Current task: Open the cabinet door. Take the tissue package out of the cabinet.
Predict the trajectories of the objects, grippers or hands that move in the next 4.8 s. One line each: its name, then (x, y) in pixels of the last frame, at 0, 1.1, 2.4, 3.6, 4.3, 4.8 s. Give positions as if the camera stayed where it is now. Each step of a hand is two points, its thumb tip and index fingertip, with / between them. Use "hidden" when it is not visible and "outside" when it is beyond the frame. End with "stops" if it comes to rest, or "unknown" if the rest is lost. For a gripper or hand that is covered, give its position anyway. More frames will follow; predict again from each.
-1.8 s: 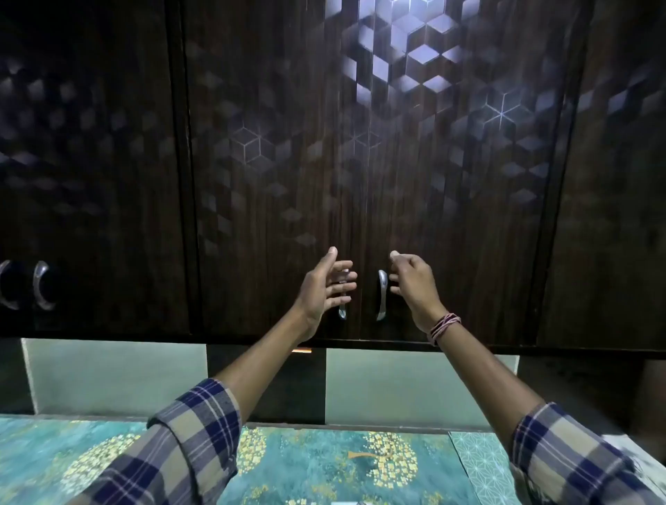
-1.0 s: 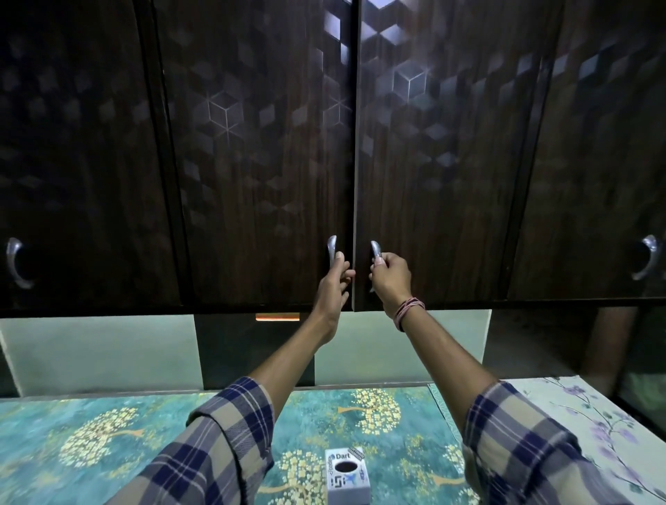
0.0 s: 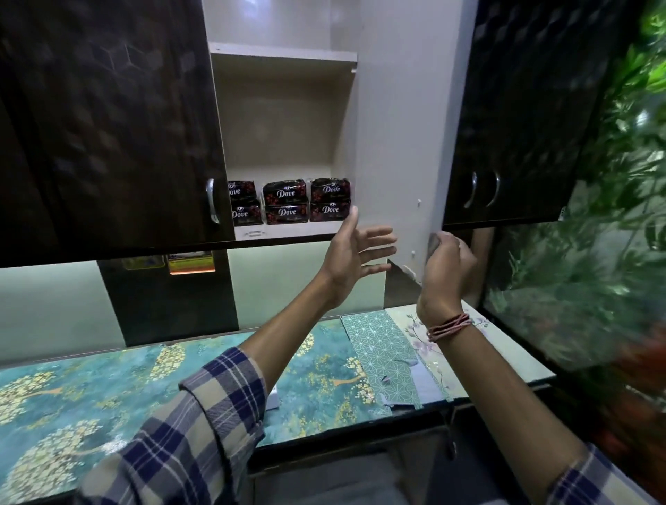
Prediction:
dark wooden cabinet door: (409, 130) (418, 165) stops
dark wooden cabinet door: (130, 125) (129, 142) outside outside stops
Dove plastic tissue package: (240, 192) (240, 192) (240, 192) (240, 192) (240, 192) (226, 196)
left hand: (355, 210)/(392, 236) (178, 187)/(211, 201) outside (152, 189)/(177, 193) (159, 173)/(182, 179) (155, 177)/(178, 184)
right hand: (442, 239)/(432, 241) (225, 200)/(215, 209) outside (246, 188)/(236, 200) (245, 166)/(250, 170) (216, 189)/(234, 187)

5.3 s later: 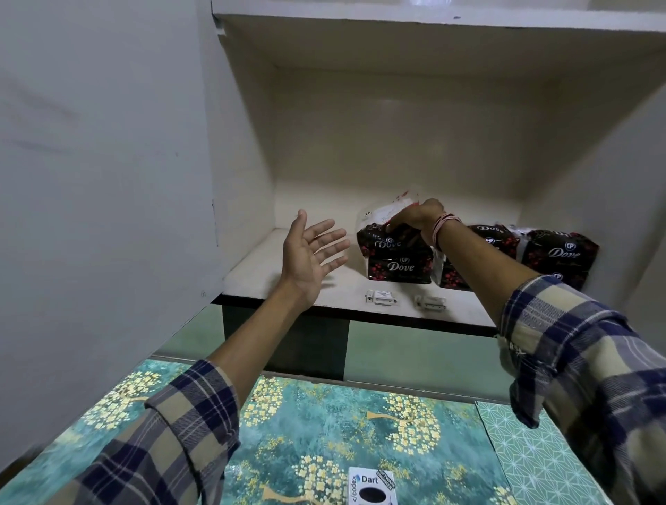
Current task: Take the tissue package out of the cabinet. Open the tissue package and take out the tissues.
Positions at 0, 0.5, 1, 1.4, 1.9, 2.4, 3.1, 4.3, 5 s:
Dove plastic tissue package: (389, 231) (400, 212) (412, 324) (381, 460) (355, 470) (337, 477) (318, 455) outside outside
stack of white tissues: hidden hidden hidden hidden hidden hidden (325, 427) (354, 449) (299, 478)
left hand: (305, 213)/(333, 227) (292, 225)/(325, 236) (286, 334)/(326, 336) (275, 446)/(306, 449) (284, 469)/(299, 481) (321, 470)/(321, 474) (304, 442)/(306, 439) (297, 493)/(287, 485) (284, 498)/(294, 490)
right hand: (381, 236)/(405, 223) (390, 224)/(401, 216) (406, 352)/(408, 334) (388, 468)/(390, 460) (347, 468)/(355, 467) (331, 468)/(339, 479) (356, 444)/(349, 438) (367, 469)/(368, 469) (303, 503)/(305, 499)

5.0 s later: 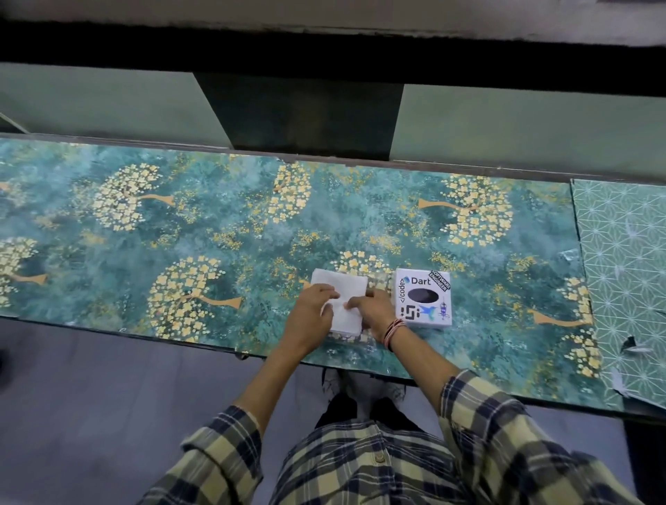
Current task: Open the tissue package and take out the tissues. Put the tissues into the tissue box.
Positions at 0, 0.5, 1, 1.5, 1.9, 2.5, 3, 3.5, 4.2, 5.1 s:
stack of white tissues: (339, 300) (343, 300) (339, 304) (339, 304) (339, 304) (339, 304) (339, 304) (339, 304) (349, 310) (340, 302)
white tissue box with stickers: (424, 297) (418, 291) (424, 297) (429, 312) (426, 321) (427, 317) (426, 327) (429, 341) stops
square gray tissue box lid: hidden hidden hidden (405, 307) (398, 317) (374, 305) (382, 310) (395, 289) (420, 268) (422, 267)
left hand: (325, 306)/(335, 297) (336, 310)/(339, 292) (390, 290)/(388, 280) (412, 296)/(410, 282) (406, 303)/(394, 293) (375, 285)/(383, 290) (389, 290)/(395, 296) (370, 265)/(395, 274) (329, 297)/(331, 293) (333, 309)/(325, 306)
right hand: (346, 306)/(348, 300) (392, 296)/(431, 275) (429, 294)/(424, 285) (435, 308)/(423, 290) (431, 317)/(415, 307) (448, 318)/(438, 318) (438, 343)/(433, 341) (415, 298)/(416, 311) (439, 277)/(444, 279) (354, 330)/(351, 317)

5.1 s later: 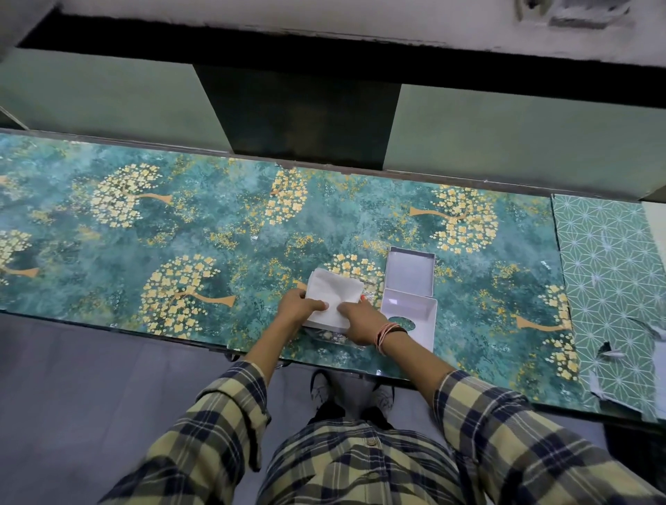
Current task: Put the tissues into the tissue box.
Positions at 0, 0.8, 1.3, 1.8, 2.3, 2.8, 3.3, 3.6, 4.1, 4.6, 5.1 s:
stack of white tissues: (333, 299) (340, 300) (337, 299) (358, 285) (409, 305) (421, 317) (415, 317) (418, 318) (416, 318) stops
left hand: (326, 307)/(317, 305) (335, 307)/(324, 286) (334, 303)/(320, 286) (353, 288)/(351, 281) (404, 301)/(399, 289) (397, 317)/(395, 311) (393, 318)/(391, 322) (390, 306)/(384, 307) (396, 323)/(400, 310) (400, 335)/(398, 312) (390, 340)/(389, 314)
right hand: (345, 329)/(343, 317) (357, 328)/(343, 309) (357, 323)/(342, 309) (396, 257)/(363, 269) (421, 283)/(402, 287) (423, 316)/(427, 318) (419, 313)/(420, 310) (438, 309)/(440, 308) (420, 326)/(415, 310) (414, 332)/(415, 311) (415, 346)/(420, 321)

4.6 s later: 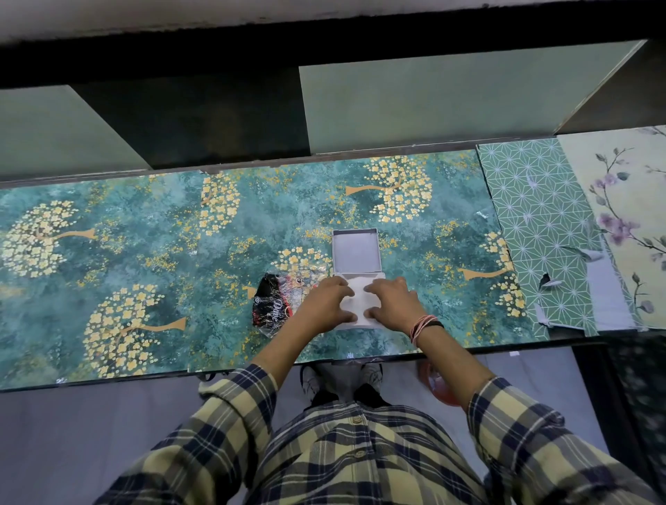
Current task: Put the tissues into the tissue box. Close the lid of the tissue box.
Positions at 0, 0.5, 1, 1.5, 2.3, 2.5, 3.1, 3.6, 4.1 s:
square gray tissue box lid: (357, 251) (357, 251) (357, 251) (357, 251) (359, 247) (362, 233) (359, 266) (363, 298) (359, 299)
left hand: (354, 316)/(349, 294) (346, 323)/(342, 298) (347, 318)/(342, 297) (343, 320)/(340, 299) (343, 311)/(343, 309) (328, 270)/(333, 279) (333, 276)/(332, 263) (336, 305)/(334, 298) (334, 305)/(332, 299)
right hand: (367, 310)/(366, 289) (372, 323)/(373, 297) (375, 319)/(378, 293) (378, 308)/(376, 288) (385, 260)/(387, 268) (391, 245)/(393, 244) (391, 271)/(394, 260) (388, 301)/(389, 292) (384, 302)/(386, 294)

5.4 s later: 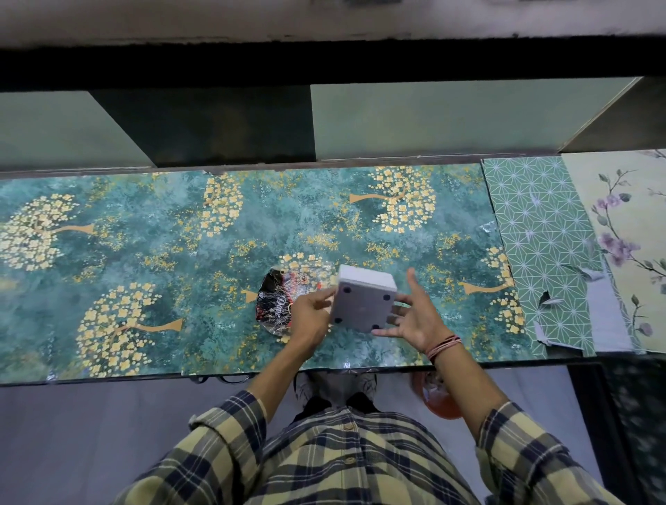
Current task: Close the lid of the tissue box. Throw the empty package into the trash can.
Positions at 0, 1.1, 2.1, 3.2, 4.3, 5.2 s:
Dove plastic tissue package: (283, 299) (283, 299) (283, 299) (287, 287) (391, 405) (462, 459)
white tissue box with stickers: (367, 286) (384, 334) (361, 293) stops
left hand: (331, 320)/(337, 290) (354, 314)/(347, 292) (342, 298)/(348, 305) (262, 291)/(271, 279) (370, 365)/(386, 363) (441, 439)/(447, 437)
right hand: (404, 272)/(381, 296) (390, 315)/(383, 295) (377, 295)/(370, 299) (342, 283)/(346, 271) (387, 381)/(396, 358) (456, 458)/(460, 445)

